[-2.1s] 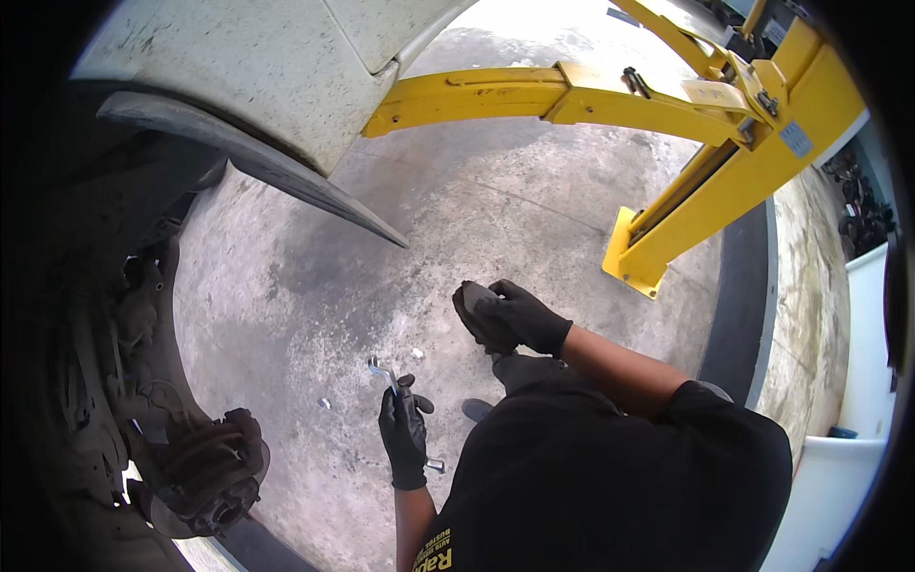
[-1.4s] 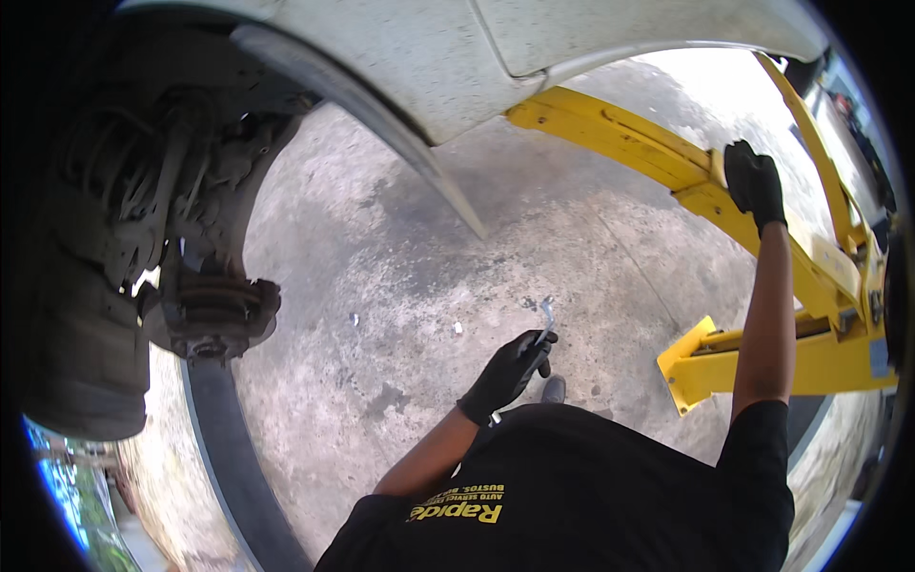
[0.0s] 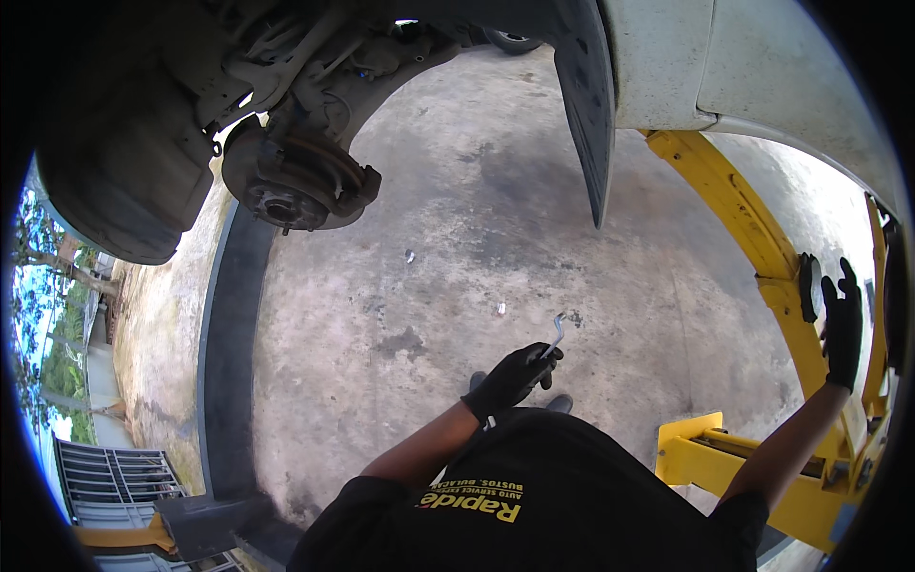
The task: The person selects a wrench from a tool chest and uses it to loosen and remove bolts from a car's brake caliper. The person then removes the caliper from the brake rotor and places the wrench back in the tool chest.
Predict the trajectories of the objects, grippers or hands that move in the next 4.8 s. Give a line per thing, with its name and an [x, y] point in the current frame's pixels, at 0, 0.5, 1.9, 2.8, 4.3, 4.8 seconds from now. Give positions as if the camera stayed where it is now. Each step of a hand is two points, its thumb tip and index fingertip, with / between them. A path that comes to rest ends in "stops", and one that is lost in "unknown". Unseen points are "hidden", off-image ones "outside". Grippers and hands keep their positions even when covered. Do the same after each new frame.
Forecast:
silver offset ring wrench: [536, 366] [535, 338] [683, 344] [839, 395] hidden [837, 440]
left hand: [555, 358]/[561, 358] [545, 336]/[558, 330] [452, 284]/[469, 289] [535, 316]/[544, 318] [521, 321]/[530, 324] [526, 322]/[536, 330]
right hand: [828, 284]/[839, 263] [593, 392]/[583, 365] [676, 352]/[668, 348] [835, 391]/[842, 388] unknown

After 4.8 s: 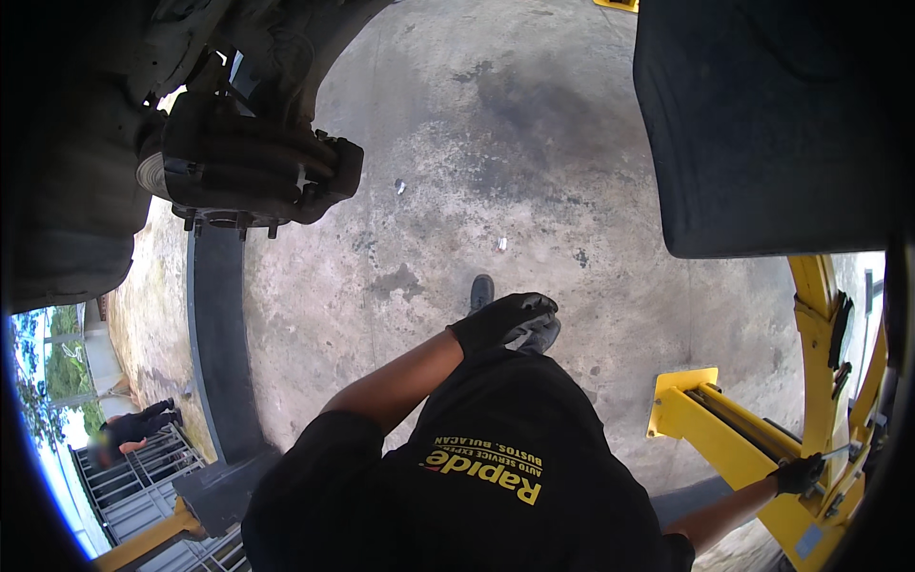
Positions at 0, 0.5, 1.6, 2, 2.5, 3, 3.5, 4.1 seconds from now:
silver offset ring wrench: [821, 459] [574, 313] [521, 224] [470, 178] [426, 131] [447, 136] [356, 378] [245, 362]
left hand: [548, 306]/[556, 309] [468, 275]/[480, 280] [240, 314]/[258, 313] [337, 306]/[350, 302] [426, 312]/[430, 298] [420, 353]/[423, 335] [330, 383]/[340, 374] [221, 378]/[233, 372]
right hand: [816, 454]/[819, 450] [563, 320]/[562, 318] [511, 227]/[504, 226] [517, 156]/[482, 176] [441, 142]/[422, 130] [451, 152]/[439, 155] [379, 374]/[374, 379] [255, 349]/[265, 348]

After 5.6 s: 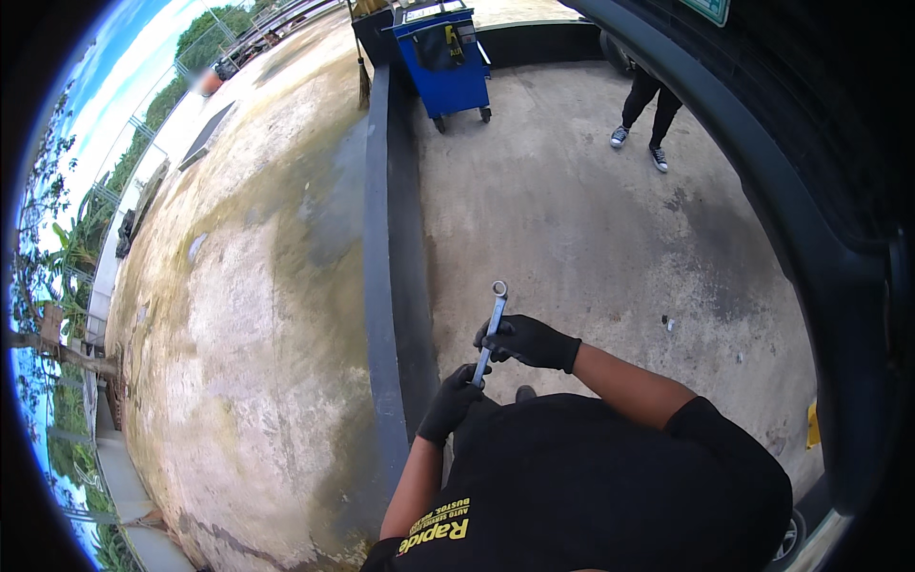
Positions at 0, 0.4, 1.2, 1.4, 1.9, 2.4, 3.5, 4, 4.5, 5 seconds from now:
silver offset ring wrench: [489, 336] [450, 215] [520, 62] [500, 34] [521, 34] [547, 19] [493, 2] [494, 0] [494, 9] [495, 11]
blue wrench drawer: hidden hidden hidden hidden hidden [478, 6] [465, 37] [473, 40] [490, 34] [490, 38]
left hand: [483, 392]/[490, 374] [423, 229]/[427, 224] [448, 78]/[454, 82] [444, 64]/[449, 68] [478, 27]/[485, 31] [512, 15]/[517, 19] [467, 38]/[467, 40] [489, 38]/[491, 41] [519, 31]/[525, 34] [521, 22]/[529, 24]
right hand: [488, 341]/[481, 344] [446, 211]/[437, 208] [514, 62]/[513, 64] [498, 34]/[496, 38] [520, 34]/[520, 38] [548, 18]/[548, 22] outside/[495, 3] outside/[497, 2] [495, 8]/[498, 11] [495, 10]/[497, 14]

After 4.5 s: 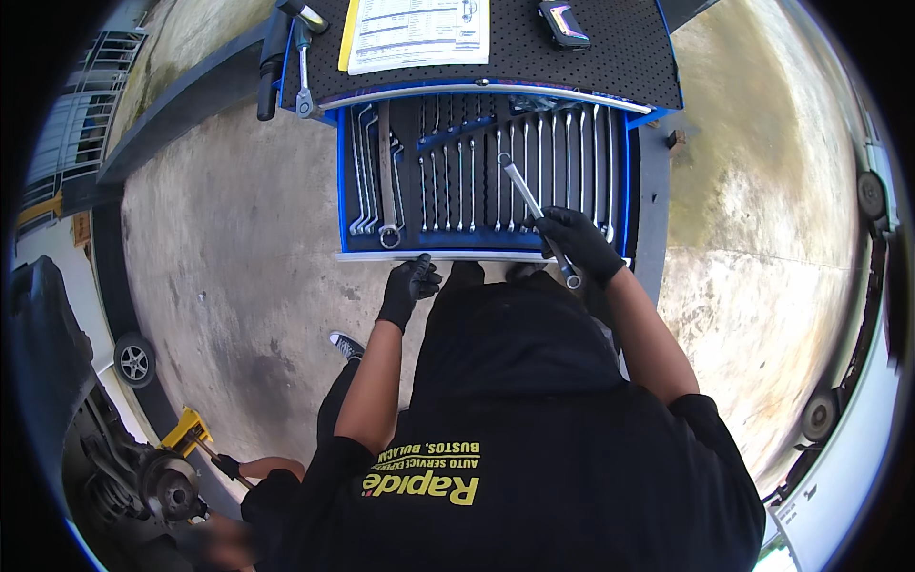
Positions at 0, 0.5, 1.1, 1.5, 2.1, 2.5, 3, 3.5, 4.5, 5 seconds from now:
silver offset ring wrench: [538, 217] [507, 210] [509, 203] [467, 202] [398, 211] [411, 188] [409, 189] [409, 200] [400, 210] [395, 202]
large combination wrench: [386, 169] [386, 169] [386, 169] [386, 169] [387, 173] [404, 176] [418, 171] stops
left hand: [425, 254]/[432, 267] [431, 270]/[430, 292] [420, 249]/[423, 269] [440, 228]/[451, 231] [404, 232]/[400, 221] [400, 199]/[398, 200] [404, 200]/[402, 193] [398, 221]/[399, 211] [393, 216]/[396, 208] [395, 215]/[384, 203]
right hand: [540, 223]/[531, 227] [497, 209]/[491, 214] [502, 205]/[492, 204] [458, 209]/[456, 212] [402, 213]/[396, 204] [405, 198]/[409, 189] [423, 195]/[423, 183] [420, 199]/[421, 189] stops

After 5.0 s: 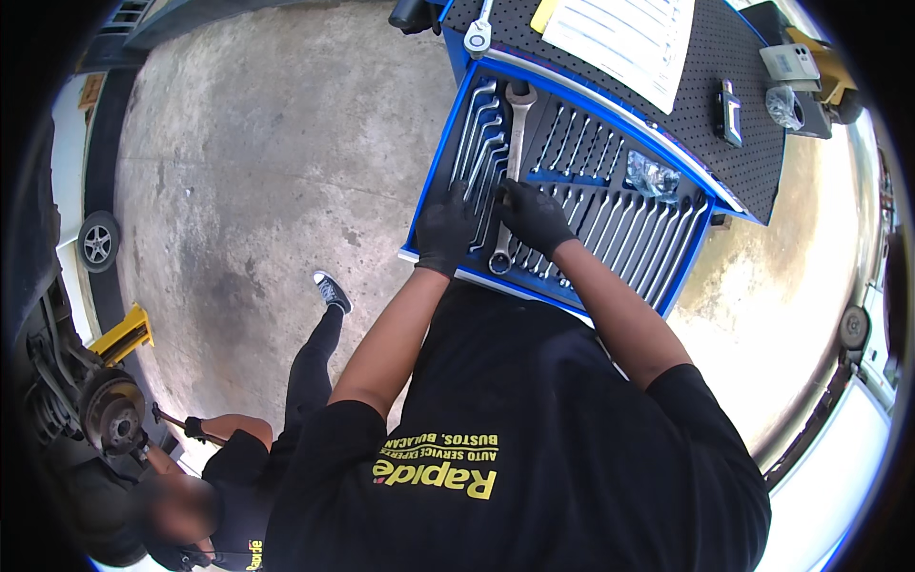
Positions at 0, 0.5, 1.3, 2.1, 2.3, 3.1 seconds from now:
blue wrench drawer: [565, 193] [565, 193] [565, 193] [565, 209] [562, 228] [524, 361]
left hand: [470, 205]/[462, 186] [469, 206]/[468, 181] [461, 201]/[477, 166] [453, 279]/[444, 275] [455, 272]/[449, 273] [429, 379]/[436, 354]
right hand: [502, 207]/[503, 196] [501, 205]/[503, 194] [504, 207]/[499, 190] [599, 246]/[592, 241] [592, 270]/[586, 263] [535, 419]/[530, 403]

